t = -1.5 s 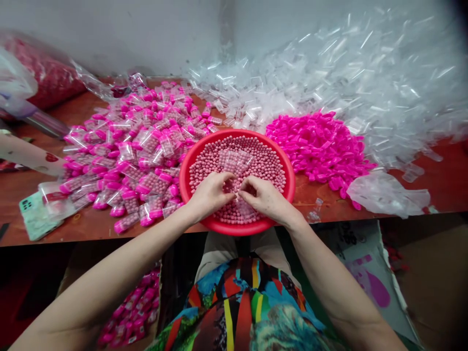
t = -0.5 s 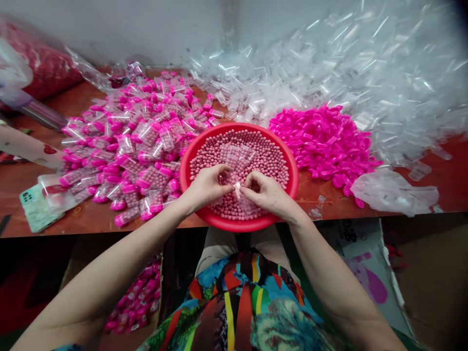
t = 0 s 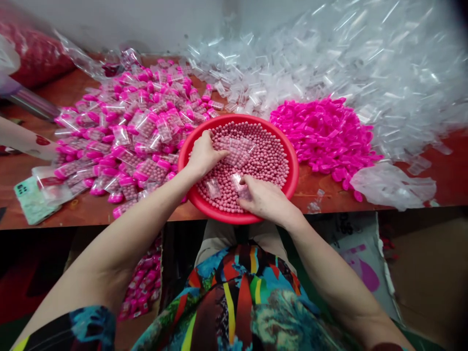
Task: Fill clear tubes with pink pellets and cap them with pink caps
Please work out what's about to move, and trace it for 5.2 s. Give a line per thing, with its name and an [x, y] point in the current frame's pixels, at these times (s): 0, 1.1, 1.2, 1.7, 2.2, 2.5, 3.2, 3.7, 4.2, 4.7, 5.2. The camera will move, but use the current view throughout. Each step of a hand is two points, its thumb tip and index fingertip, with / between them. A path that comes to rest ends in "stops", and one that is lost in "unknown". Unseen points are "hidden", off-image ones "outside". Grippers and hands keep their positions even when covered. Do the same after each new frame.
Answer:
clear plastic tube: [238, 184] [239, 187] [244, 185] [275, 174] [248, 171] [231, 158] hidden hidden hidden hidden hidden
clear plastic tube: hidden hidden hidden hidden [242, 194] [242, 194] [224, 183] [239, 169] [259, 172] [277, 175] [248, 175]
left hand: [226, 152]/[217, 140] [239, 176]/[241, 168] [245, 177]/[245, 178] [269, 183]/[271, 178] [250, 174]/[253, 171] [208, 163]/[215, 158] [220, 186]/[220, 188] [242, 177]/[243, 163] [253, 182]/[255, 183] [275, 182]/[276, 171] [246, 174]/[252, 164]
right hand: [241, 200]/[241, 185] [237, 194]/[244, 195] [236, 202]/[242, 201] [294, 186]/[287, 178] [258, 167]/[250, 162] [239, 159]/[232, 157] [230, 187]/[225, 183] [243, 176]/[244, 176] [246, 212]/[245, 207] [289, 187]/[279, 180] [259, 180]/[252, 179]

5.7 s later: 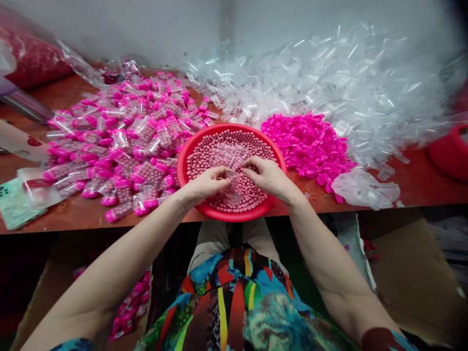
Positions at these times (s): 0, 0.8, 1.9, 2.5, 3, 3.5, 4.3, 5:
clear plastic tube: [230, 183] [234, 185] [241, 182] [264, 177] [248, 171] [240, 186] [243, 182] [243, 183]
left hand: [236, 182]/[238, 177] [234, 183]/[238, 174] [243, 185]/[242, 177] [261, 185]/[261, 181] [257, 179]/[249, 171] [246, 183]/[245, 178] [250, 175]/[249, 172] [251, 173]/[254, 173]
right hand: [244, 172]/[238, 173] [253, 173]/[240, 170] [246, 177]/[247, 182] [286, 161]/[280, 160] [260, 173]/[256, 165] [248, 187]/[241, 177] [284, 184]/[275, 185] [292, 170]/[290, 161]

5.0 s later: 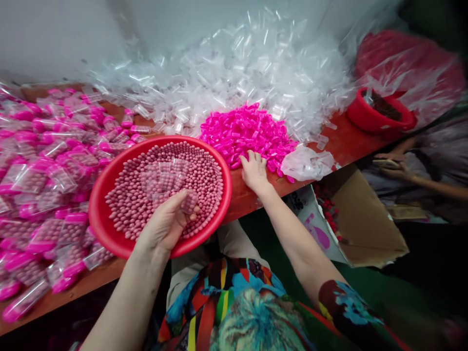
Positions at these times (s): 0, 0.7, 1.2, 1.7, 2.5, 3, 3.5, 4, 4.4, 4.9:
pink cap: hidden hidden hidden hidden [264, 186] [227, 178] [190, 192] [191, 191] [195, 189] [191, 191]
right hand: [242, 168]/[238, 160] [261, 176]/[262, 170] [262, 172]/[269, 159] [268, 177]/[269, 174] [266, 182]/[270, 179] [231, 185]/[227, 175] [197, 194]/[187, 187] [196, 196]/[191, 182] [202, 197]/[190, 187] [198, 197]/[191, 190]

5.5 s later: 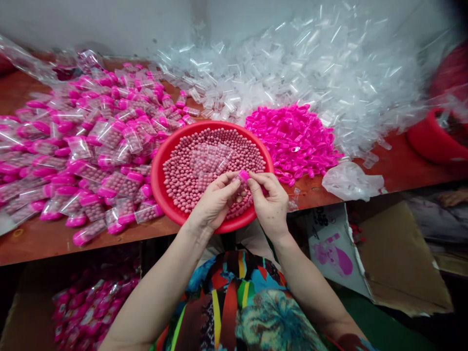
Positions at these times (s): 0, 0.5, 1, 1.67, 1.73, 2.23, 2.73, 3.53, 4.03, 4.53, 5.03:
clear plastic tube: [238, 185] [237, 188] [248, 198] [233, 193] [229, 189] [227, 193] hidden hidden hidden hidden hidden
pink cap: [244, 175] [242, 179] [259, 197] [243, 187] [239, 182] [232, 183] hidden hidden hidden hidden hidden
clear plastic tube: hidden hidden hidden hidden hidden hidden [208, 177] [210, 177] [238, 184] [234, 189] [233, 189]
pink cap: hidden hidden hidden hidden hidden hidden hidden [286, 177] [262, 166] [240, 177] [240, 178]
left hand: [245, 181]/[245, 176] [246, 180]/[243, 177] [260, 196]/[258, 194] [242, 188]/[241, 185] [239, 184]/[237, 180] [242, 184]/[243, 184] [203, 164]/[190, 161] [220, 179]/[216, 172] [241, 188]/[240, 180] [238, 186]/[238, 179] [238, 185]/[238, 179]
right hand: [252, 181]/[246, 176] [251, 187]/[240, 182] [268, 153]/[232, 157] [263, 158]/[242, 157] [243, 173]/[236, 159] [227, 201]/[229, 175] [291, 177]/[286, 173] [289, 181]/[289, 175] [254, 170]/[260, 160] [246, 182]/[242, 174] [248, 182]/[240, 175]

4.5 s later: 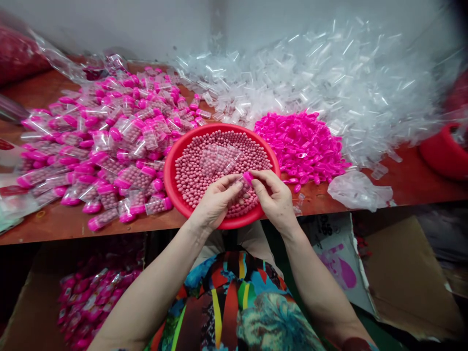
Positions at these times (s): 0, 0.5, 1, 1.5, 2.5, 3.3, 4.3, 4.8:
clear plastic tube: [241, 186] [241, 186] [241, 188] [239, 193] [158, 149] hidden hidden hidden
pink cap: [248, 176] [247, 177] [246, 179] [249, 189] [167, 138] hidden hidden hidden
clear plastic tube: hidden hidden hidden hidden hidden [220, 159] [245, 182] [241, 182]
pink cap: hidden hidden hidden hidden hidden [324, 184] [275, 165] [244, 174]
left hand: [246, 185]/[246, 178] [245, 184]/[245, 178] [244, 184]/[244, 179] [250, 189]/[250, 187] [168, 146]/[166, 140] [232, 168]/[219, 161] [251, 187]/[249, 177] [249, 186]/[248, 177]
right hand: [254, 182]/[250, 174] [255, 182]/[248, 174] [253, 183]/[244, 178] [262, 173]/[244, 167] [263, 150]/[254, 151] [321, 184]/[315, 181] [280, 172]/[273, 167] [254, 179]/[248, 173]

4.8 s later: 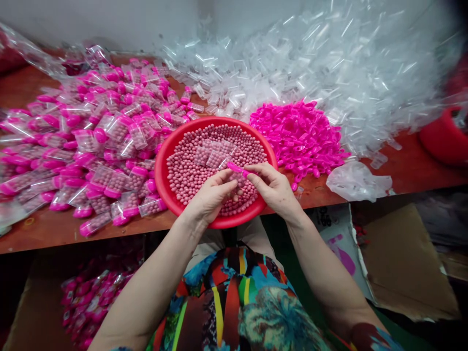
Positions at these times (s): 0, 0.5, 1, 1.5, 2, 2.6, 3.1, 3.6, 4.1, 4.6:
clear plastic tube: [236, 179] [236, 181] [232, 178] [228, 179] [231, 180] [234, 187] [188, 163] hidden hidden hidden
pink cap: [239, 171] [247, 159] [232, 164] [228, 163] [236, 169] [240, 176] [194, 153] hidden hidden hidden
clear plastic tube: hidden hidden hidden hidden hidden hidden hidden [216, 152] [220, 152] [236, 154]
pink cap: hidden hidden hidden hidden hidden hidden hidden hidden [296, 182] [305, 165]
left hand: [244, 183]/[244, 173] [235, 182]/[242, 170] [240, 176]/[241, 173] [235, 174]/[236, 170] [233, 173]/[234, 173] [240, 177]/[245, 181] [192, 156]/[194, 151] [218, 160]/[215, 152] [225, 159]/[217, 152] [246, 163]/[240, 152]
right hand: [249, 175]/[244, 170] [258, 168]/[250, 160] [243, 172]/[236, 169] [242, 173]/[232, 166] [232, 184]/[234, 159] [229, 194]/[237, 167] [227, 190]/[240, 158] [261, 177]/[257, 170] [300, 175]/[301, 176] [303, 167]/[307, 166]

